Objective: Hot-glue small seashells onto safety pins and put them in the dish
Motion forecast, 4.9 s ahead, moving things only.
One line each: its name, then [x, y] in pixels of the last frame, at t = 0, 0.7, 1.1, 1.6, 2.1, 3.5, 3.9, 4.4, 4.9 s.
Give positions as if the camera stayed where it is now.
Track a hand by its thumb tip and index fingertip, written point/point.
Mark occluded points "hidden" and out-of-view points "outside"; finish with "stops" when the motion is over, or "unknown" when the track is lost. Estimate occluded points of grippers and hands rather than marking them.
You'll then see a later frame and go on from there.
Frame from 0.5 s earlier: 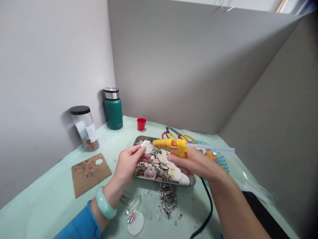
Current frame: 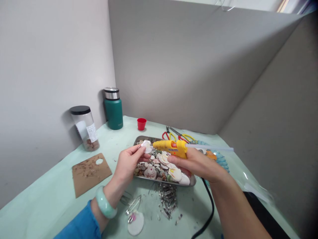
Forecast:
yellow hot glue gun: [175, 147] [175, 146] [176, 146] [174, 146] [176, 145] [177, 146] [168, 163] [165, 168] [165, 168]
white seashell on a safety pin: [147, 146] [147, 146] [147, 146] [147, 147] [148, 147] [148, 146] [148, 146] [153, 151] [152, 152]
left hand: [147, 147]/[148, 146] [147, 147]/[148, 146] [147, 148]/[149, 147] [147, 148]/[149, 150] [148, 149]/[149, 151] [148, 148]/[149, 149] [147, 147]/[149, 148] [153, 153]/[155, 152] [155, 155]/[153, 149]
right hand: [169, 158]/[176, 167] [168, 157]/[177, 166] [169, 156]/[174, 164] [168, 156]/[174, 166] [168, 157]/[176, 169] [169, 155]/[174, 158] [168, 168]/[173, 161] [159, 153]/[162, 161] [159, 151]/[164, 159]

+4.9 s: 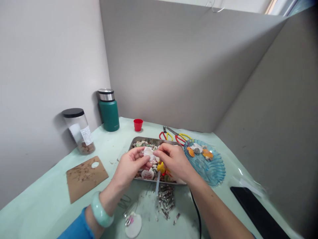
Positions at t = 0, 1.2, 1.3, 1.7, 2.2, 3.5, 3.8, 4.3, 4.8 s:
left hand: [152, 156]/[149, 150] [148, 154]/[150, 154] [148, 154]/[150, 154] [148, 153]/[150, 155] [148, 153]/[149, 155] [150, 154]/[149, 151] [147, 153]/[148, 152] [149, 153]/[147, 147] [143, 148]/[143, 148]
right hand: [155, 152]/[160, 160] [157, 150]/[160, 159] [156, 151]/[160, 159] [156, 151]/[161, 160] [157, 149]/[158, 159] [156, 153]/[158, 158] [153, 155]/[155, 161] [154, 153]/[156, 158] [158, 150]/[157, 154]

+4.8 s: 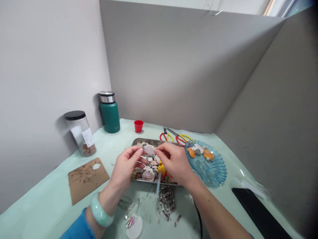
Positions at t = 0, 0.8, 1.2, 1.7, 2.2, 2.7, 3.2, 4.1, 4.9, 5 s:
white seashell on a safety pin: [150, 151] [146, 153] [146, 152] [150, 155] [151, 155] [151, 153] [151, 152] [150, 154] [155, 155] [156, 154]
left hand: [143, 149]/[144, 149] [144, 151]/[147, 143] [147, 153]/[149, 147] [152, 158]/[152, 155] [150, 157]/[149, 157] [149, 155]/[148, 154] [145, 151]/[145, 153] [144, 151]/[145, 154] [149, 158]/[148, 157] [149, 159]/[149, 158]
right hand: [158, 151]/[157, 155] [152, 160]/[152, 159] [150, 162]/[148, 158] [154, 154]/[155, 154] [154, 154]/[153, 155] [157, 152]/[156, 154] [160, 150]/[160, 155] [159, 152]/[160, 156] [163, 151]/[161, 148] [164, 149]/[160, 147]

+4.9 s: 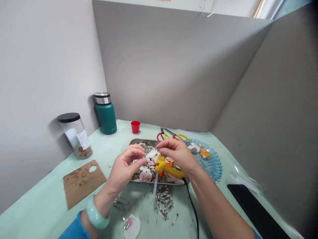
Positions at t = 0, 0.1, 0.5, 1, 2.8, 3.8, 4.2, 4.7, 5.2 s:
white seashell on a safety pin: [152, 155] [153, 154] [152, 156] [154, 155] hidden [209, 163] stops
orange seashell on a safety pin: [205, 153] [205, 153] [205, 153] [205, 153] [205, 153] [205, 152] [207, 151] [177, 149] [148, 154]
left hand: [146, 159]/[145, 158] [146, 159]/[146, 159] [149, 165]/[151, 165] [147, 162]/[149, 160] [146, 156]/[144, 155] [146, 157]/[145, 156] [147, 157]/[146, 156] [147, 157]/[148, 153] [144, 157]/[148, 150]

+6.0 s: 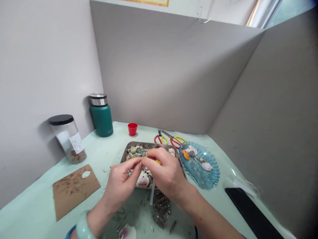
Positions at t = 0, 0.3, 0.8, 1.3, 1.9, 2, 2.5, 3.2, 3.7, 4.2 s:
orange seashell on a safety pin: [144, 159] [143, 155] [143, 159] [142, 162] [142, 164] [142, 163] [140, 162] [141, 164] [144, 163] [143, 162]
left hand: [143, 166]/[148, 159] [140, 161]/[143, 158] [138, 159]/[142, 155] [141, 161]/[140, 155] [140, 159]/[141, 156] [142, 161]/[141, 155] [142, 159]/[140, 156] [141, 160]/[144, 152] [141, 158]/[152, 163] [146, 163]/[150, 155]
right hand: [148, 164]/[142, 164] [147, 168]/[144, 174] [153, 158]/[152, 157] [151, 157]/[154, 163] [149, 158]/[154, 163] [150, 156]/[154, 163] [151, 157]/[151, 162] [150, 159]/[150, 162] [157, 151]/[152, 151] [151, 157]/[152, 158]

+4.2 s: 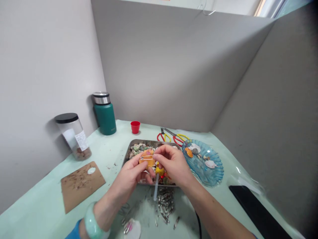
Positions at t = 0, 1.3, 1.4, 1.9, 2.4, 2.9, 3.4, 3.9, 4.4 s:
left hand: [150, 160]/[153, 152] [148, 159]/[149, 153] [148, 159]/[149, 153] [146, 158]/[148, 152] [146, 160]/[148, 152] [148, 159]/[149, 152] [147, 162]/[150, 155] [146, 161]/[148, 154] [145, 156]/[148, 154]
right hand: [154, 155]/[155, 156] [154, 155]/[157, 159] [154, 155]/[157, 159] [155, 156]/[156, 160] [155, 157]/[154, 160] [155, 157]/[158, 162] stops

